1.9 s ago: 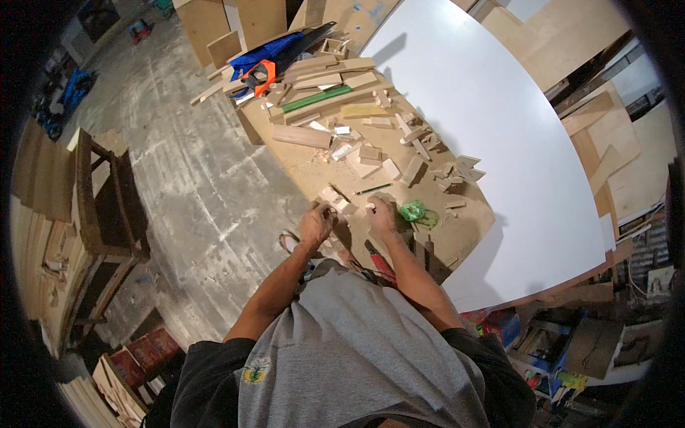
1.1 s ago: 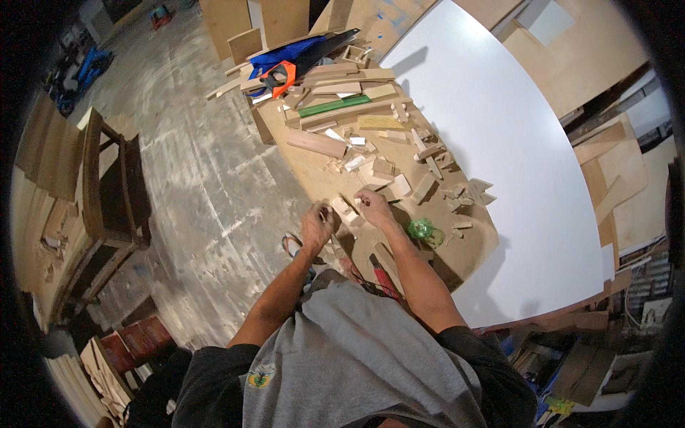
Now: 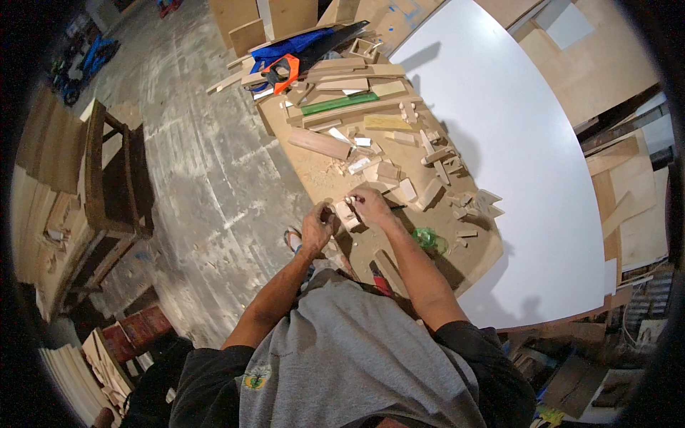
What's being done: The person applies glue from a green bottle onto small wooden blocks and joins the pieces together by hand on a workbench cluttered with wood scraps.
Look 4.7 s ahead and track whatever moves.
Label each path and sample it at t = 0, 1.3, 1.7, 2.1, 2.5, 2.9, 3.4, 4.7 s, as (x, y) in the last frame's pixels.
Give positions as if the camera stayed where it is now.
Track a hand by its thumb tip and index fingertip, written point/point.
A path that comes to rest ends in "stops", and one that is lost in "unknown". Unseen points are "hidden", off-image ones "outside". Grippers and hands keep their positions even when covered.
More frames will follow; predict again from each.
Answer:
left hand: (332, 216)/(329, 205) (331, 215)/(329, 209) (329, 215)/(328, 209) (330, 215)/(329, 209) (331, 216)/(328, 209) (326, 215)/(325, 210) (332, 216)/(330, 209) (376, 257)/(384, 249)
right hand: (356, 202)/(350, 195) (367, 222)/(364, 213) (367, 221)/(366, 210) (366, 221)/(366, 210) (366, 222)/(363, 209) (367, 222)/(363, 213) (355, 201)/(353, 194) (384, 247)/(374, 246)

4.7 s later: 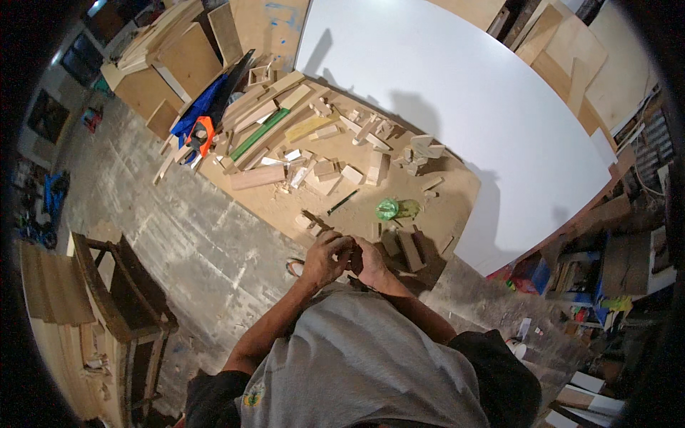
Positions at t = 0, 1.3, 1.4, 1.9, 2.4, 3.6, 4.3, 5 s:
left hand: (346, 250)/(349, 239) (261, 189)/(263, 169) (261, 187)/(263, 165) (260, 182)/(254, 160) (228, 223)/(221, 211) (286, 170)/(288, 165) (366, 170)/(372, 157) (402, 169)/(404, 166)
right hand: (353, 237)/(343, 240) (359, 211)/(368, 201) (358, 214)/(367, 204) (342, 197)/(347, 198) (330, 191)/(334, 188) (428, 225)/(437, 216) (418, 189)/(424, 175) (421, 185)/(421, 171)

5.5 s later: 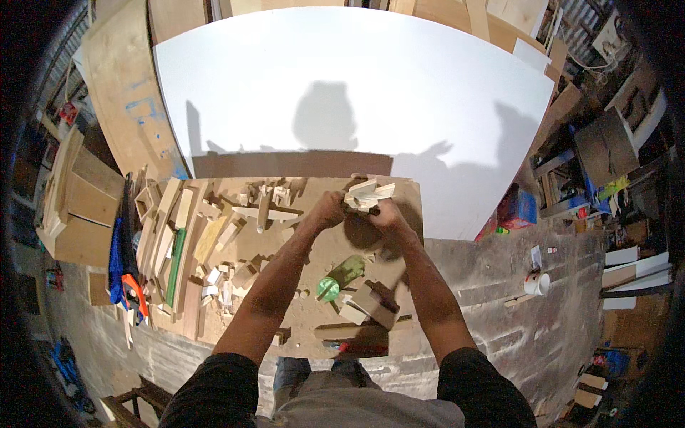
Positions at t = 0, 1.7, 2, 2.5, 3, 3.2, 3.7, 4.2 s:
wooden model with pointed fins: (367, 196) (368, 216) (362, 203) stops
left hand: (345, 208)/(345, 202) (340, 221)/(341, 219) (334, 212)/(336, 207) (318, 220)/(317, 210) (199, 313)/(203, 314) (194, 336)/(202, 343) (203, 357)/(206, 360) (217, 380)/(216, 380)
right hand: (367, 212)/(362, 197) (368, 229)/(368, 213) (363, 220)/(362, 205) (363, 219)/(363, 205) (401, 241)/(404, 229) (380, 252)/(381, 249) (305, 196)/(310, 185) (316, 190)/(315, 177)

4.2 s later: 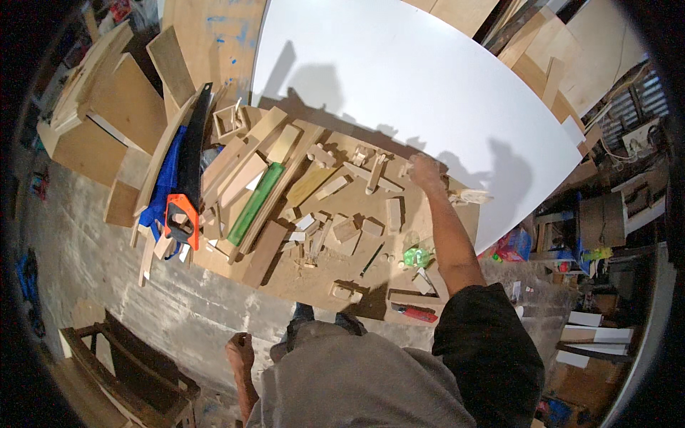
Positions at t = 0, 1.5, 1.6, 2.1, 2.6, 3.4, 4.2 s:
wooden toy airplane: (375, 177) (390, 178) (383, 175) stops
small wooden toy car: (321, 156) (321, 156) (321, 156) (322, 153) (357, 160) (395, 199) (403, 220)
left hand: (248, 336)/(246, 335) (304, 173)/(315, 154) (306, 162)/(323, 146) (312, 156)/(323, 148) (350, 169)/(359, 158) (384, 206)/(395, 191) (389, 229)/(403, 210)
right hand: (411, 174)/(411, 163) (391, 184)/(402, 182) (394, 197)/(405, 192) (400, 243)/(410, 235) (396, 214)/(404, 204) (408, 219)/(423, 192) (415, 232)/(414, 218)

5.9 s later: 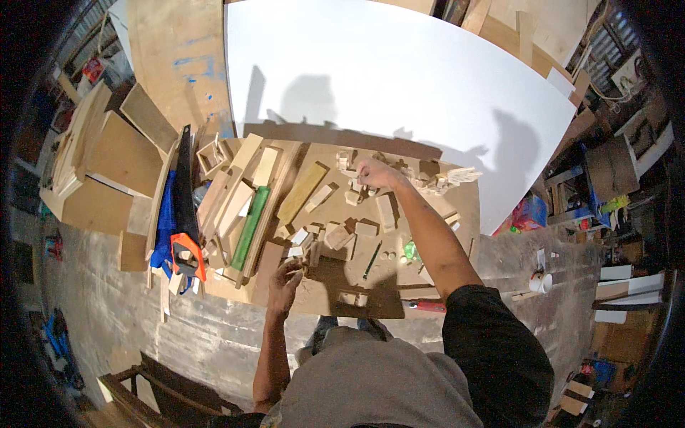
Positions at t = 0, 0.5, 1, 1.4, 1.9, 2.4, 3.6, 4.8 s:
small wooden toy car: (356, 192) (352, 191) (324, 170) (324, 170) (324, 170) (324, 170) (323, 166) (329, 161)
yellowish wooden plank: (302, 193) (302, 193) (293, 194) (286, 190) stops
slim pale wooden bar: (319, 198) (323, 194) (313, 185) (301, 182) hidden hidden hidden hidden
left hand: (302, 272)/(300, 262) (321, 214)/(321, 195) (311, 194)/(309, 174) (305, 195)/(300, 173) (309, 197)/(298, 176) (325, 195)/(307, 167) (324, 194)/(309, 160) (330, 176)/(331, 139)
right hand: (357, 181)/(362, 174) (353, 182)/(354, 173) (358, 170)/(357, 161) (327, 163)/(324, 156) (334, 149)/(330, 143) (349, 157)/(347, 152) (340, 158)/(353, 149) (378, 226)/(387, 220)

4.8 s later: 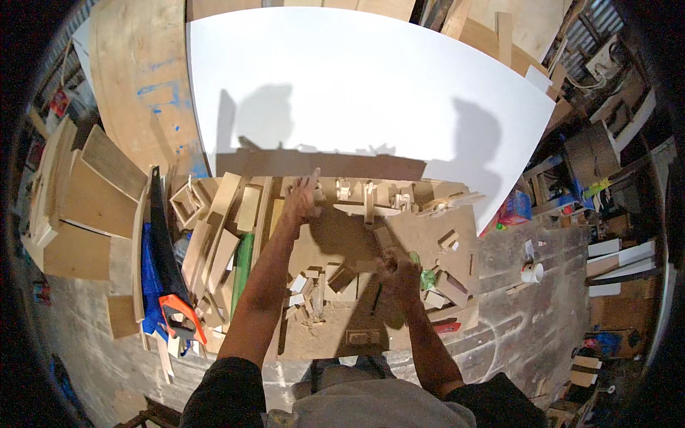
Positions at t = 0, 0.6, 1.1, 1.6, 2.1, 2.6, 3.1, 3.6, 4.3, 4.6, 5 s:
thick rectangular wooden block: (384, 240) (384, 240) (384, 240) (384, 240) (384, 240) (384, 240) (378, 229) (308, 213) (301, 221) stops
left hand: (319, 209)/(315, 169) (246, 257)/(238, 251) outside unknown
right hand: (379, 261)/(387, 254) (388, 330)/(393, 322) (410, 376)/(418, 372) (434, 380)/(439, 379) (409, 370)/(415, 367) (394, 249)/(399, 242) (377, 238)/(386, 230) (304, 221)/(320, 214) (407, 315)/(411, 316) (396, 344)/(396, 334) (377, 341)/(378, 318)

